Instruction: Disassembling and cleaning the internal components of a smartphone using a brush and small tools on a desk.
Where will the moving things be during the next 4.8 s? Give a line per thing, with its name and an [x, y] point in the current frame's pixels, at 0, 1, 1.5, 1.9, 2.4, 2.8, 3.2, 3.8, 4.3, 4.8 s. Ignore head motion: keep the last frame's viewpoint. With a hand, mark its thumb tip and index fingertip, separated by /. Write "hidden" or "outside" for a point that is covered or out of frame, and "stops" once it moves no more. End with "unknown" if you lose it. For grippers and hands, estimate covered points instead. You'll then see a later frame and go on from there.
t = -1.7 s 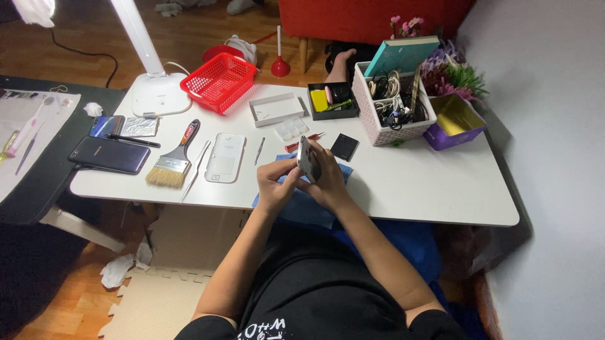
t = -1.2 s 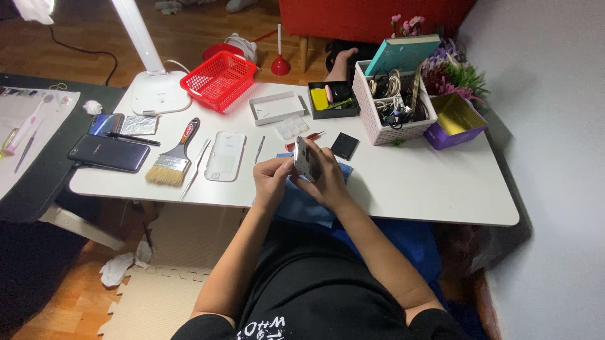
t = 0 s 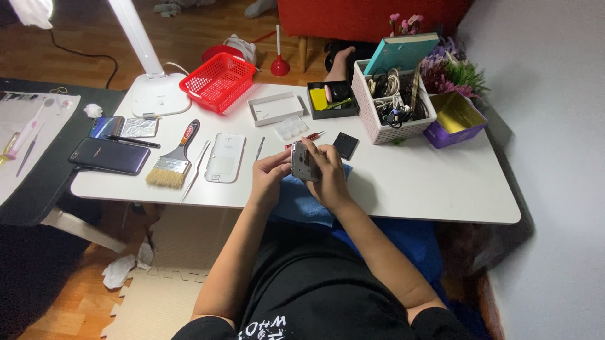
white smartphone without back cover: [303, 161] [299, 167] [298, 172] [296, 176] [302, 174] [304, 172] [296, 169] [290, 168] [297, 172] [299, 172]
left hand: [290, 163]/[292, 145] [288, 160]/[292, 144] [284, 158]/[290, 147] [282, 163]/[287, 159] [285, 164]/[289, 158] [303, 171]/[307, 163] [304, 177]/[311, 170] [290, 184]/[298, 177] [304, 181]/[281, 145] [311, 189]/[278, 144]
right hand: [308, 172]/[304, 140] [298, 183]/[296, 145] [295, 186]/[293, 147] [294, 184]/[288, 153] [288, 183]/[290, 157] [303, 182]/[307, 147] [310, 176]/[308, 189] [299, 177]/[290, 160] [305, 177]/[292, 161] [308, 173]/[293, 159]

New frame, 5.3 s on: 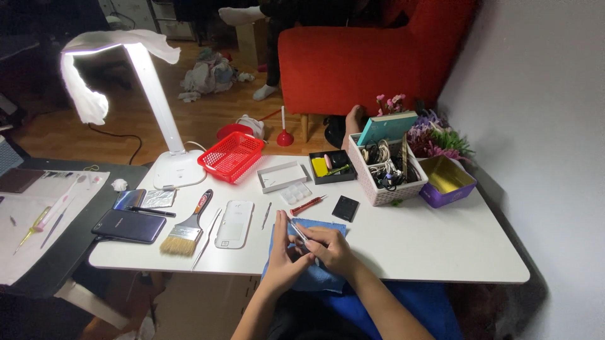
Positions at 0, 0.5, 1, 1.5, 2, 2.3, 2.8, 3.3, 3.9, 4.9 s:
right hand: [308, 242]/[298, 226] [315, 248]/[297, 225] [314, 257]/[302, 235] [311, 261]/[300, 237] [310, 257]/[301, 239] [309, 259]/[300, 238] [305, 264]/[300, 238] stops

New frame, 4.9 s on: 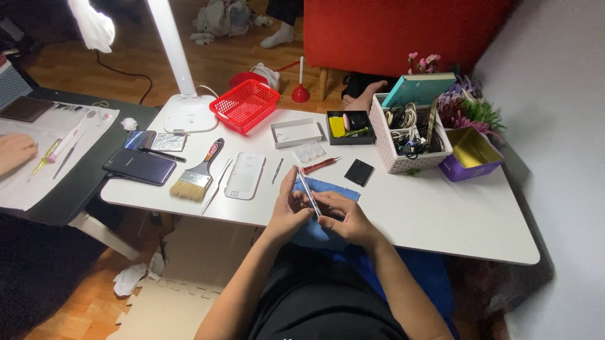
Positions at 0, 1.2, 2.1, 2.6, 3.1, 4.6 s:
white smartphone without back cover: [310, 194] [308, 193] [309, 191] [311, 192] [309, 194] [334, 203]
left hand: [315, 211]/[294, 167] [310, 207]/[293, 169] [311, 200]/[295, 164] [304, 184]/[300, 165] [295, 174]/[297, 165] [348, 240]/[335, 179]
right hand: [313, 220]/[311, 193] [313, 220]/[308, 194] [315, 219]/[311, 194] [317, 218]/[313, 193] [315, 220]/[312, 195] [345, 197]/[336, 185]

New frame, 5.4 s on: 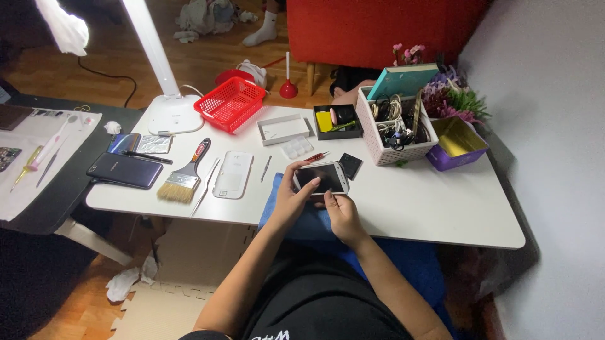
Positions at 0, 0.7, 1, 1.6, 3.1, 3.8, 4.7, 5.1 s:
white smartphone without back cover: [320, 178] [323, 178] [324, 178] [322, 179] [322, 180] [329, 180] [320, 184] [312, 198]
left hand: [320, 178]/[307, 162] [322, 178]/[314, 162] [319, 177]/[312, 163] [319, 177]/[311, 162] [318, 175]/[313, 162] [305, 172]/[309, 173] [303, 184]/[311, 185] [298, 201]/[311, 194]
right hand: [326, 191]/[311, 201] [325, 188]/[312, 200] [326, 189]/[313, 200] [324, 188]/[312, 201] [323, 190]/[312, 204] [340, 185]/[327, 195] [331, 185]/[316, 184] [321, 191]/[308, 191]

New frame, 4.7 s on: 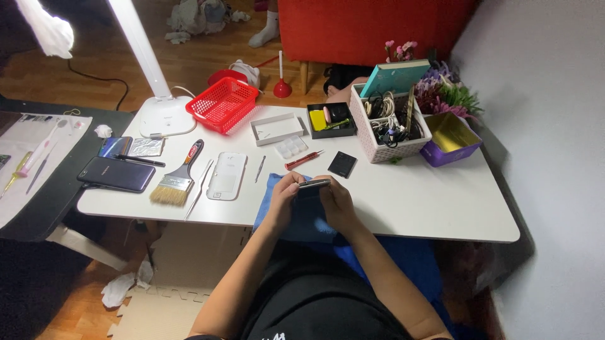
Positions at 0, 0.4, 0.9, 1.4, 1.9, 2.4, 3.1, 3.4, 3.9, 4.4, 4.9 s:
white smartphone without back cover: [315, 184] [306, 198] [298, 202] [292, 203] [290, 202] [286, 197] [287, 199] [284, 199] [274, 189] [268, 189] [266, 189]
left hand: [298, 184]/[306, 185] [292, 201]/[305, 194] [290, 205]/[299, 198] [300, 206]/[290, 201] [299, 215]/[275, 191] [290, 215]/[254, 176] [289, 218]/[261, 182] [284, 218]/[259, 183] [279, 192]/[255, 171] [269, 192]/[252, 167] [267, 195]/[250, 168]
right hand: [325, 184]/[310, 184] [315, 191]/[302, 191] [308, 199]/[298, 196] [298, 204]/[298, 194] [287, 218]/[293, 203] [290, 218]/[297, 205] [293, 208]/[301, 207] [290, 209]/[304, 208] [282, 188]/[295, 191] [274, 188]/[292, 199] [271, 189]/[291, 200]

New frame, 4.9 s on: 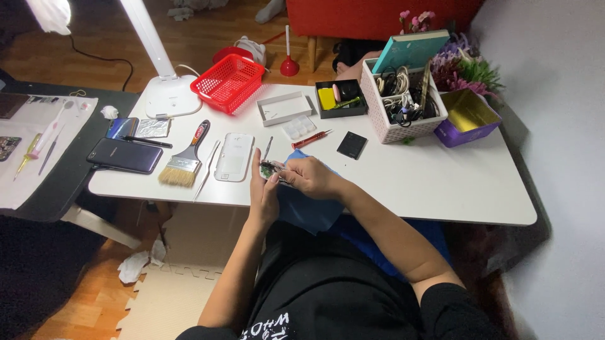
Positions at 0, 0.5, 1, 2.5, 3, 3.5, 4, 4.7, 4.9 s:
left hand: [274, 177]/[256, 150] [266, 177]/[251, 149] [256, 169]/[248, 154] [256, 159]/[252, 150] [257, 159]/[252, 151] [259, 158]/[259, 151] [248, 154]/[252, 150] [257, 156]/[254, 154] [267, 155]/[263, 155]
right hand: [279, 170]/[299, 183] [276, 186]/[287, 187] [301, 191]/[297, 191] [303, 193]/[295, 189] [308, 190]/[299, 182] [308, 183]/[302, 178] [296, 189]/[290, 181] [305, 181]/[295, 172] [309, 174]/[298, 165]

